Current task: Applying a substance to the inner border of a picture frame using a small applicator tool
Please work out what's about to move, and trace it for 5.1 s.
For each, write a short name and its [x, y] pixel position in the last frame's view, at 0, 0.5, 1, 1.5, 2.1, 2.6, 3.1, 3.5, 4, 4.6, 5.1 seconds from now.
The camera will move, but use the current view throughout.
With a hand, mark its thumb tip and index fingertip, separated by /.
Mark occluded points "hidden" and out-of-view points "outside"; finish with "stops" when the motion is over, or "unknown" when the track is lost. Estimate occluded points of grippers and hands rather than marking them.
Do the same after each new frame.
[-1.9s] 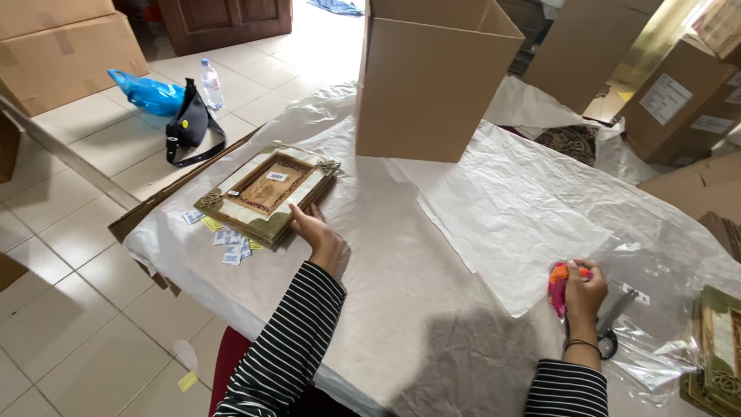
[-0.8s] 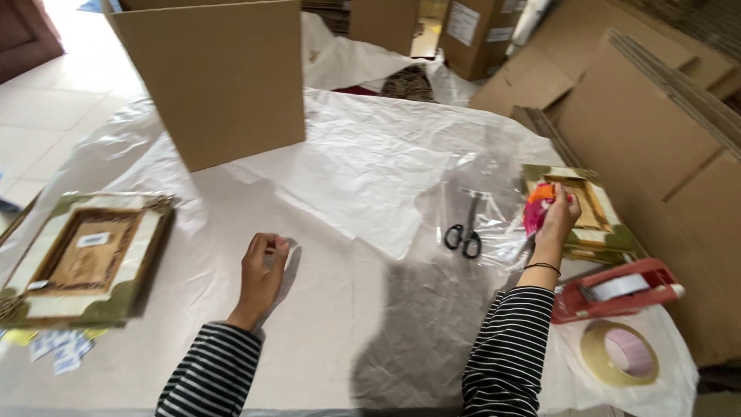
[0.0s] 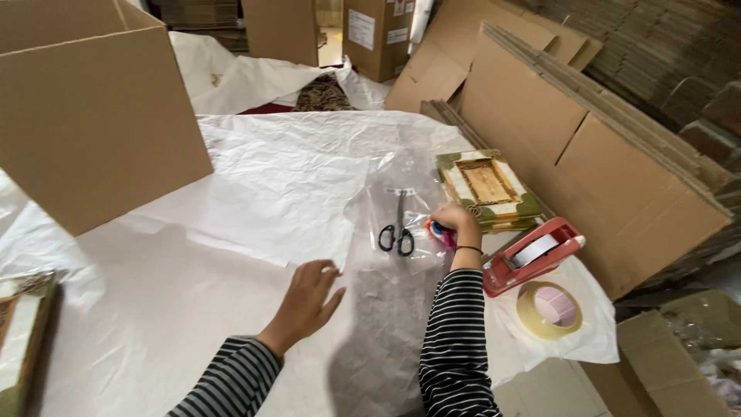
small multicolored cloth applicator: [440, 232] [433, 231] [457, 239] [480, 246] stops
black-handled scissors: [397, 229] [397, 229] [397, 229] [396, 231] [394, 230] [454, 232] [463, 253] [469, 231] [405, 219] stops
right hand: [429, 226]/[435, 228] [418, 224]/[430, 205] [465, 239]/[476, 237] [382, 226]/[396, 224] [391, 219]/[388, 215] [462, 219]/[472, 199] [476, 242]/[480, 246] [487, 211]/[493, 207] [407, 206]/[413, 196] [481, 196]/[523, 210] [493, 197]/[526, 195]

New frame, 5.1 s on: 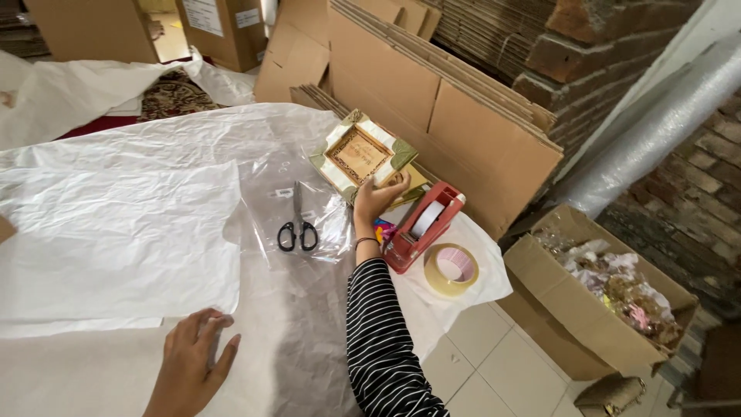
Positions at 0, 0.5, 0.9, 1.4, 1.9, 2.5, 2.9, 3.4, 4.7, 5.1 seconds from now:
small multicolored cloth applicator: [384, 231] [384, 231] [384, 231] [384, 231] [313, 244] [113, 283] [67, 304] [139, 258] [58, 320] [177, 240]
green and white picture frame: [360, 155] [380, 96] [185, 217] [151, 313] [143, 313] [142, 320] [153, 317] stops
left hand: [234, 343]/[231, 321] [229, 338]/[224, 319] [51, 326]/[77, 311] [59, 325]/[57, 320] [41, 325]/[48, 321] [31, 335]/[45, 316] [73, 327]/[69, 311] [80, 328]/[79, 313] [75, 336]/[60, 313] [73, 336]/[61, 313]
right hand: [375, 180]/[404, 171] [412, 144]/[449, 148] [272, 163]/[288, 124] [227, 261]/[212, 234] [363, 232]/[368, 225] [140, 290]/[134, 271] [99, 324]/[68, 293] [161, 268]/[141, 265] [97, 323]/[59, 312] [187, 240]/[173, 224]

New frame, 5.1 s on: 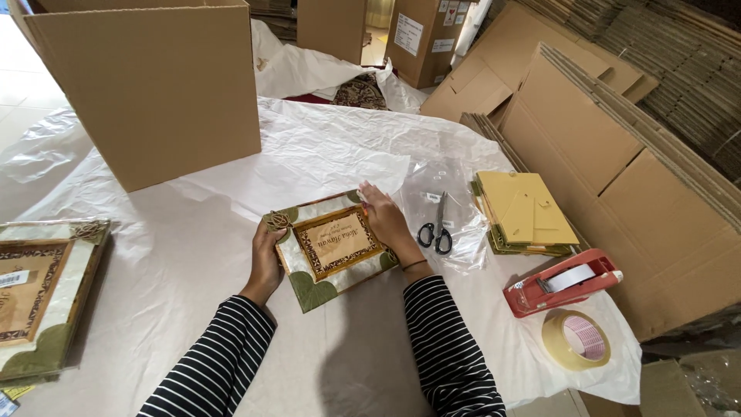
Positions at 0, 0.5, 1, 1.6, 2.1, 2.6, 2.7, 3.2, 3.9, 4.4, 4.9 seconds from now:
small multicolored cloth applicator: [365, 197] [301, 213] [361, 195] [311, 212] [279, 233] [277, 235] [287, 244] [291, 267] [314, 286] [376, 235] [363, 227]
left hand: [285, 230]/[285, 212] [286, 232]/[285, 215] [285, 231]/[282, 209] [285, 228]/[283, 212] [261, 217]/[278, 217] [270, 217]/[274, 220] [275, 217]/[280, 217] [294, 223]/[283, 222] [301, 236]/[281, 223] [300, 235]/[281, 223] [300, 228]/[282, 220]
right hand: [365, 201]/[360, 185] [299, 227]/[287, 209] [356, 196]/[356, 181] [311, 222]/[304, 202] [270, 266]/[260, 230] [270, 291]/[266, 242] [273, 295]/[273, 244] [281, 321]/[275, 273] [306, 290]/[305, 286] [373, 236]/[370, 230] [368, 235]/[362, 220]

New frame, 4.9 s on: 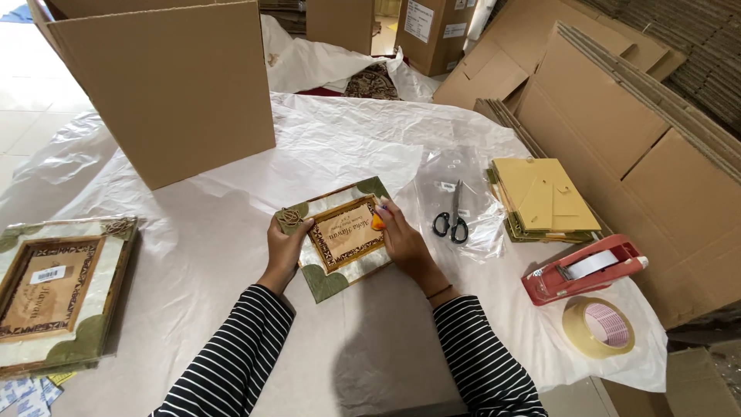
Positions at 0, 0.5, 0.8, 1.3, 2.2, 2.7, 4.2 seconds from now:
small multicolored cloth applicator: [379, 217] [368, 213] [356, 212] [323, 240] [369, 225] [361, 211] [371, 211]
left hand: [316, 219]/[298, 212] [308, 208]/[300, 207] [299, 207]/[298, 206] [295, 206]/[298, 206] [293, 205]/[295, 203] [296, 207]/[297, 201] [312, 211]/[305, 209]
right hand: [384, 225]/[377, 209] [365, 236]/[369, 217] [347, 246]/[356, 214] [321, 274]/[321, 252] [364, 238]/[375, 231] [355, 251]/[359, 219] [365, 232]/[369, 218]

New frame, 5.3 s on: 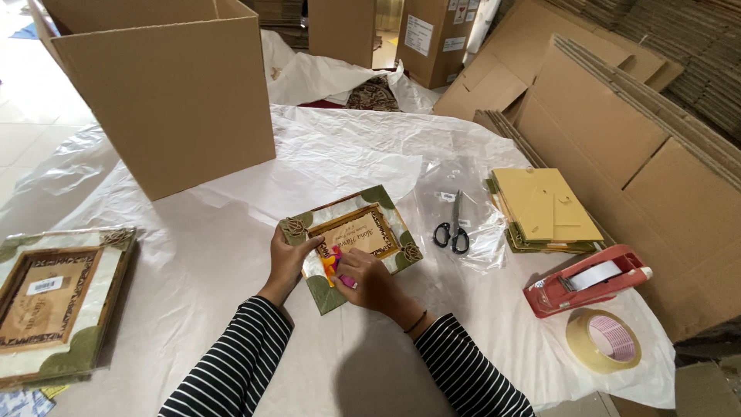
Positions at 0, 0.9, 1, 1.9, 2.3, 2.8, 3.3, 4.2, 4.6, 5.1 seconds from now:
small multicolored cloth applicator: [332, 263] [372, 236] [372, 234] [366, 216] [336, 229] [328, 253] [346, 252] [367, 223] [358, 222] [328, 240]
right hand: [330, 278]/[339, 279] [364, 246]/[381, 248] [363, 246]/[380, 246] [355, 244]/[364, 218] [330, 270]/[328, 234] [326, 284]/[327, 269] [340, 269]/[351, 272] [354, 248]/[368, 226] [347, 254]/[357, 222] [318, 292]/[321, 250]

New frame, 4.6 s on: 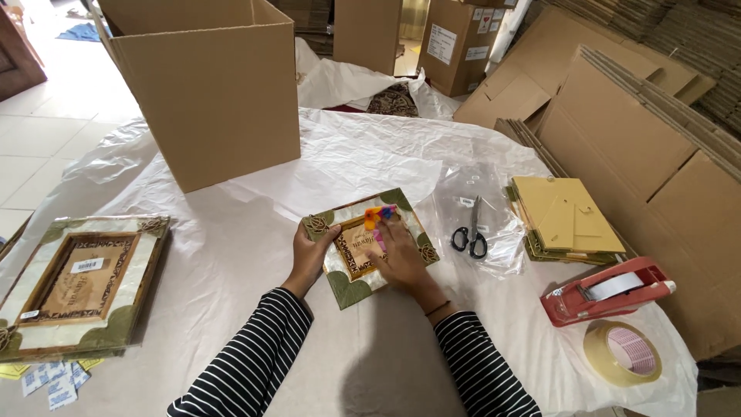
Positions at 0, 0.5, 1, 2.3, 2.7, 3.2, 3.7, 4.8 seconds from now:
small multicolored cloth applicator: [379, 221] [350, 237] [389, 224] [385, 230] [387, 221] [383, 221] [350, 246] [414, 216]
right hand: [366, 252]/[378, 221] [338, 286]/[342, 246] [382, 243]/[389, 227] [379, 247]/[386, 246] [378, 248]/[385, 227] [371, 252]/[376, 223] [344, 280]/[345, 258] [405, 235]/[411, 216]

